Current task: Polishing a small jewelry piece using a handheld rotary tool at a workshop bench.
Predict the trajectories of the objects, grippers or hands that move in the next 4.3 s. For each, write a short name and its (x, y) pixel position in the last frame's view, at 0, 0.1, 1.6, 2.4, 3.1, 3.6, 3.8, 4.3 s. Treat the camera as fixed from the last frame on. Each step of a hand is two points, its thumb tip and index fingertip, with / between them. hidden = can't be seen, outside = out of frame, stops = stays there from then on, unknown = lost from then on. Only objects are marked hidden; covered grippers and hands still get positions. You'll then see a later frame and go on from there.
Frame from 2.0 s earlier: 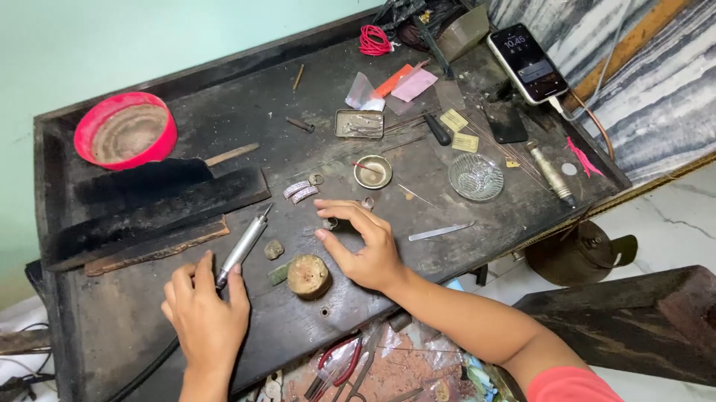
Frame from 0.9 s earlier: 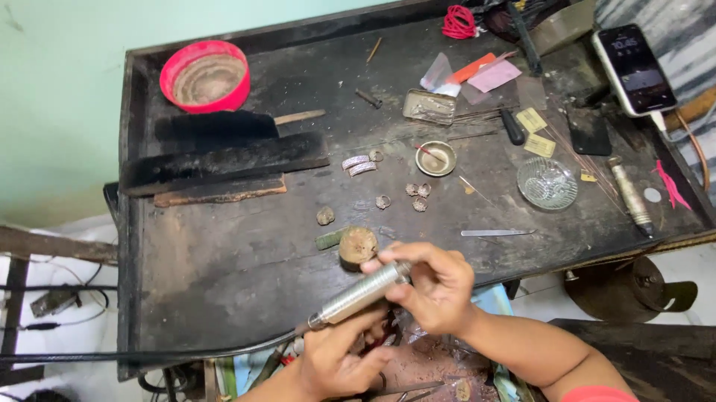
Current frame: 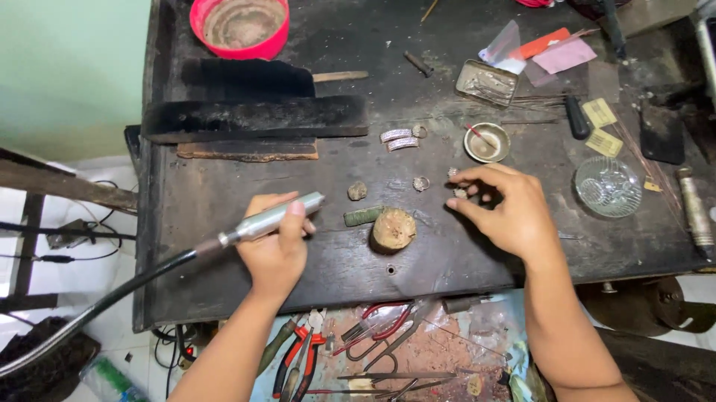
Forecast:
silver rotary tool handpiece with black flexible shaft: (272, 219) (292, 211) (320, 195) (320, 184) (303, 199) (342, 255) (346, 263) (338, 259)
small ring with a flower-shaped gem cluster: (460, 194) (460, 194) (421, 197) (386, 199) (406, 197) (401, 204) (396, 211) (395, 211)
left hand: (304, 202)/(299, 196) (324, 198)/(315, 199) (347, 187)/(338, 187) (345, 174)/(336, 183) (324, 186)/(322, 185) (372, 248)/(353, 229) (371, 254)/(368, 234) (360, 243)/(361, 234)
right hand: (456, 204)/(453, 179) (460, 207)/(454, 185) (416, 207)/(416, 180) (386, 203)/(378, 192) (401, 205)/(400, 182) (400, 211)/(401, 192) (397, 219)/(394, 202) (396, 220)/(395, 200)

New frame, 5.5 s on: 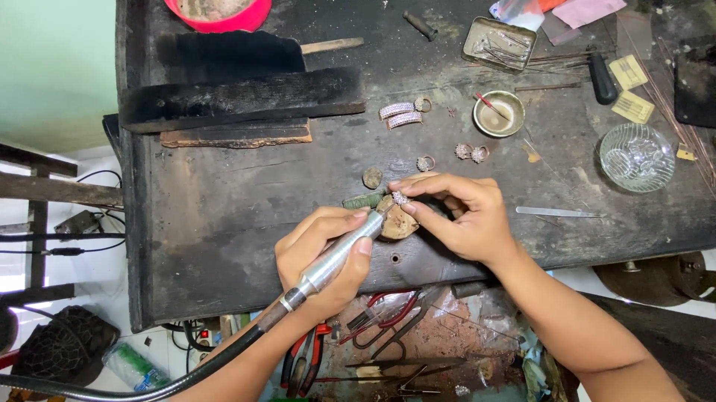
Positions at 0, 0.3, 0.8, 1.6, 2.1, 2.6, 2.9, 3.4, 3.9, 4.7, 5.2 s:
silver rotary tool handpiece with black flexible shaft: (338, 255) (338, 251) (338, 250) (350, 235) (348, 246) (334, 245) (334, 249) (337, 247) (338, 245) (348, 240) (359, 246)
left hand: (364, 235)/(364, 226) (367, 233)/(365, 220) (373, 225)/(366, 215) (388, 209)/(371, 209) (385, 216)/(370, 217) (370, 220)/(358, 218) (372, 223)/(360, 219) (371, 220)/(360, 219) (373, 214)/(362, 218) (386, 211)/(372, 215) (388, 215)/(377, 218)

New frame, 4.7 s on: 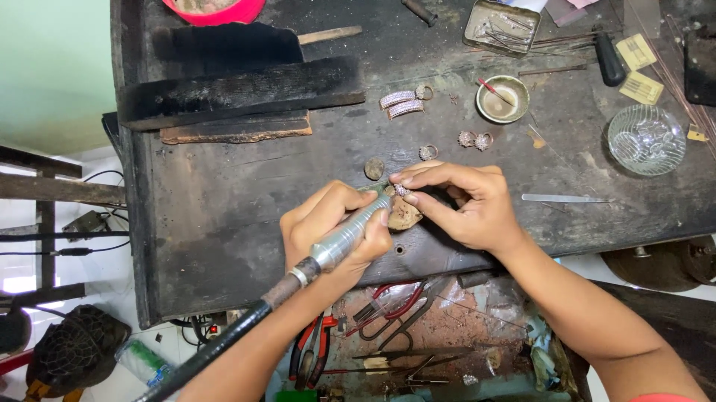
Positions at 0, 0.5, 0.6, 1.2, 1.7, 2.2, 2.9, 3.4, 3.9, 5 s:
silver rotary tool handpiece with black flexible shaft: (348, 234) (359, 240) (348, 232) (359, 245) (331, 237) (330, 235) (337, 238) (354, 248) (375, 261) (352, 244)
left hand: (385, 204)/(371, 208) (387, 208)/(376, 211) (387, 201)/(374, 208) (388, 210)/(376, 214) (366, 206)/(359, 209) (364, 205)/(358, 206) (376, 206)/(364, 208) (387, 214)/(373, 216) (398, 228)/(391, 223) (385, 211)/(376, 215)

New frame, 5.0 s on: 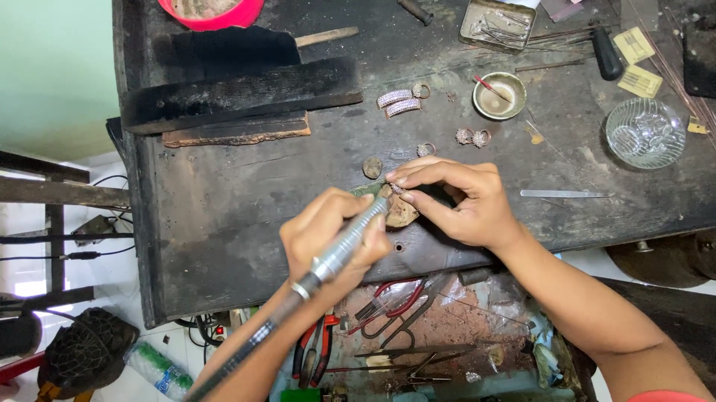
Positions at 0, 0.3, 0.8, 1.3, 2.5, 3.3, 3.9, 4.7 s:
silver rotary tool handpiece with black flexible shaft: (347, 242) (348, 232) (350, 256) (346, 251) (368, 266) (365, 241) (376, 251) (339, 263)
left hand: (379, 209)/(371, 213) (385, 201)/(372, 204) (381, 227)/(370, 220) (379, 225)/(368, 218) (396, 236)/(383, 228) (388, 211)/(377, 214) (394, 217)/(381, 221) (373, 233)/(364, 227)

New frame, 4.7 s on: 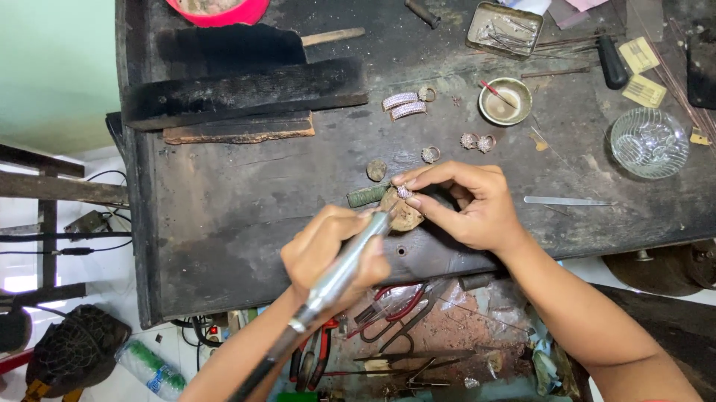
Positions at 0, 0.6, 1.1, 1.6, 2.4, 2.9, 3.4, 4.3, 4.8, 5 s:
silver rotary tool handpiece with black flexible shaft: (346, 265) (336, 248) (338, 245) (334, 243) (334, 242) (329, 235) (348, 246) (331, 232) (346, 259) (342, 257)
left hand: (381, 235)/(371, 229) (364, 220)/(358, 218) (370, 220)/(363, 218) (367, 217)/(362, 216) (365, 215)/(360, 214) (368, 209)/(360, 206) (381, 213)/(369, 218) (376, 205)/(363, 205) (382, 234)/(372, 225) (377, 230)/(367, 224)

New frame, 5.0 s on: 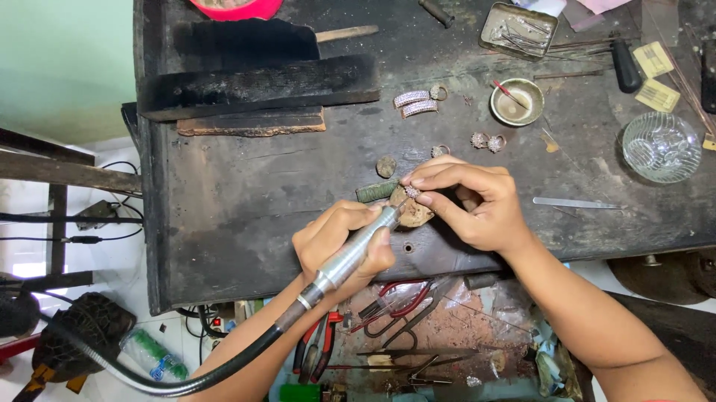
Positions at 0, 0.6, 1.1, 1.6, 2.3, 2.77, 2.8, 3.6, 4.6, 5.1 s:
silver rotary tool handpiece with black flexible shaft: (354, 250) (356, 252) (360, 251) (367, 249) (387, 251) (386, 255) (387, 254) (378, 265) stops
left hand: (389, 224)/(379, 218) (390, 223)/(379, 218) (392, 223)/(382, 216) (397, 220)/(388, 216) (410, 216)/(403, 221) (408, 218)/(401, 222) (408, 218)/(401, 222) (408, 238)/(396, 225) (408, 234)/(397, 226) (412, 228)/(399, 226)

